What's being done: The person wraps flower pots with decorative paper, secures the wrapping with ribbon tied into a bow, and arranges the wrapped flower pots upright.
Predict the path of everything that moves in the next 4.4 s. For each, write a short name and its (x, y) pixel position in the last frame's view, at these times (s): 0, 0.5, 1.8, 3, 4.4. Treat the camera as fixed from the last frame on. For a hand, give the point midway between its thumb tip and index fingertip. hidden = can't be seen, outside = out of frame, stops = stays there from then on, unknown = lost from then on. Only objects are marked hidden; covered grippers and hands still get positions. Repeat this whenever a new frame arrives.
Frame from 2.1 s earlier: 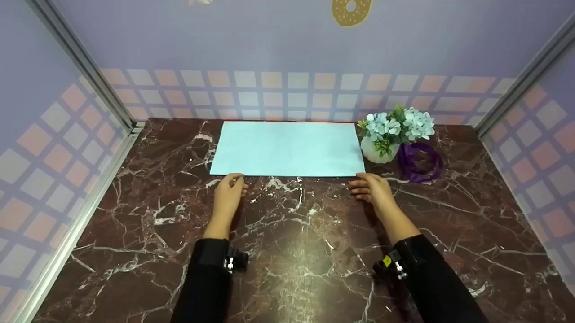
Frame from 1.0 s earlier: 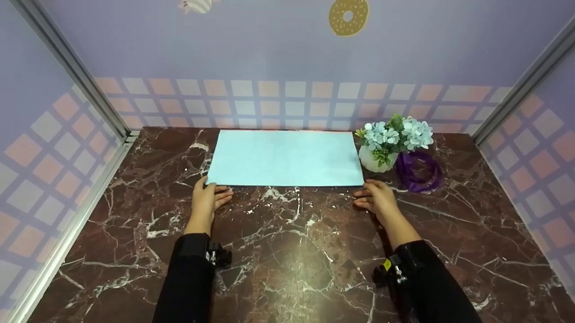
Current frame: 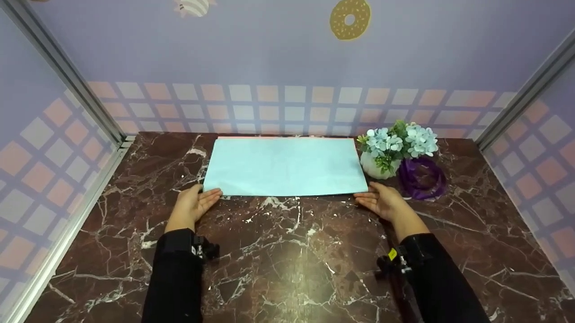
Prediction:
blue and pink wrapping paper: (286, 167) (285, 169) (282, 166) (279, 162) (283, 199)
left hand: (197, 182) (196, 181) (202, 177) (196, 188) (200, 196)

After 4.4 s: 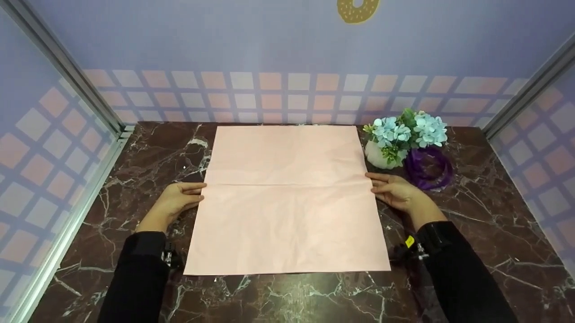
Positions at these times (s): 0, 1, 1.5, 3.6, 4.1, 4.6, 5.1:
blue and pink wrapping paper: (287, 190) (291, 189) (291, 189) (294, 190) (311, 189) (323, 191) (329, 181)
white pot of blue flowers: (393, 144) (393, 144) (393, 144) hidden hidden hidden (336, 166)
left hand: (203, 188) (204, 181) (219, 186) (243, 222) (262, 221) (278, 216) (302, 190)
right hand: (365, 179) (378, 172) (394, 167) unknown

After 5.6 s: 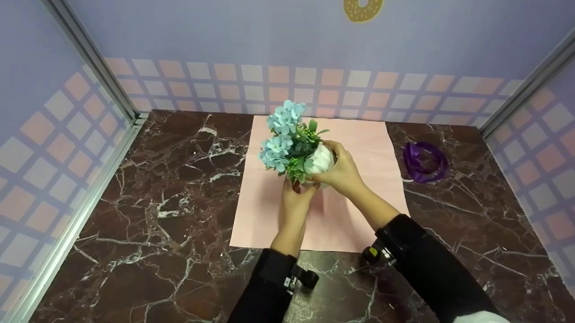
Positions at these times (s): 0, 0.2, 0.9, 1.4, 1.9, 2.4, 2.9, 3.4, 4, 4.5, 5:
white pot of blue flowers: (302, 153) (293, 152) (264, 152) (253, 154) (250, 156) (245, 158) (244, 158) (243, 158) (246, 159) (246, 157) (238, 156)
left hand: (304, 171) (302, 169) (283, 159) (275, 161) (273, 161) (269, 162) (268, 167) (268, 164) (263, 165) (270, 153) (285, 148)
right hand: (313, 157) (304, 155) (279, 146) (267, 148) (264, 149) (259, 149) (261, 146) (264, 144) (317, 138) (359, 152) (380, 165)

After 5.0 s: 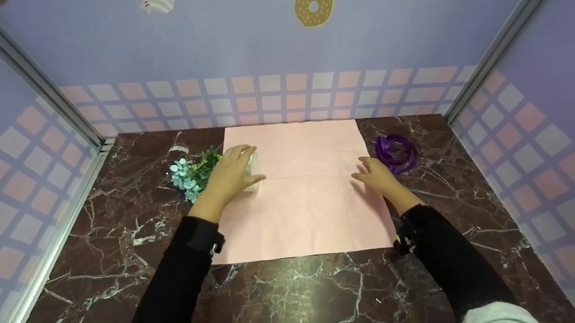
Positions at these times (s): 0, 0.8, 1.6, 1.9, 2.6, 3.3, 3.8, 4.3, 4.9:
blue and pink wrapping paper: (299, 184) (299, 184) (299, 184) (299, 179) (296, 180) (294, 176) (290, 172) (287, 177) (286, 181)
left hand: (256, 158) (243, 164) (242, 164) (242, 165) (243, 164) (244, 164) (245, 164) (243, 166) (282, 181)
right hand: (353, 163) (361, 168) (364, 168) (366, 170) (376, 199) (374, 173) (361, 159) (334, 152) (311, 151)

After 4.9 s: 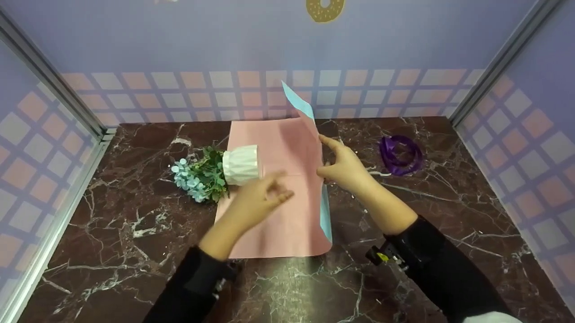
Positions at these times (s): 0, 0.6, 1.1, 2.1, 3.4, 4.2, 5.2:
blue and pink wrapping paper: (301, 179) (298, 182) (280, 190) (264, 197) hidden (263, 194) (246, 190)
white pot of blue flowers: (221, 170) (221, 170) (221, 170) (221, 170) (221, 170) (209, 170) (228, 140)
left hand: (287, 178) (287, 213) (246, 209) (217, 229) (231, 182) (241, 163) (225, 158)
right hand: (317, 149) (289, 139) (259, 153) (235, 162) unknown

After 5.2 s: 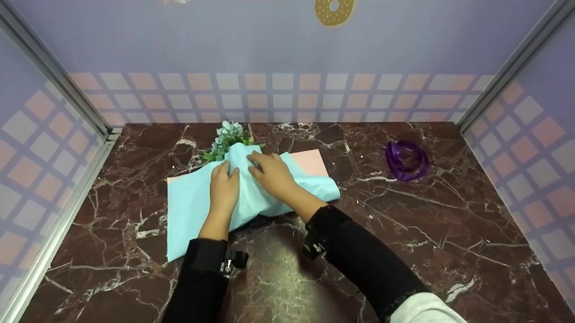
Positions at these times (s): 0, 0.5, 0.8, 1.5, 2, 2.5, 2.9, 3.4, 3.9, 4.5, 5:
blue and pink wrapping paper: (251, 192) (252, 193) (254, 192) (277, 190) (322, 189) (325, 193) (324, 194) (326, 194) (322, 199) (321, 200) (318, 206)
white pot of blue flowers: (234, 142) (235, 141) (239, 140) (262, 138) (309, 136) stops
left hand: (230, 159) (234, 160) (235, 161) (258, 159) (303, 157) (307, 160) (306, 160) (312, 159) (311, 158) unknown
right hand: (245, 158) (250, 158) (256, 156) (280, 156) (325, 155) (329, 159) (330, 159) (324, 155) (315, 152) (312, 156) (306, 165)

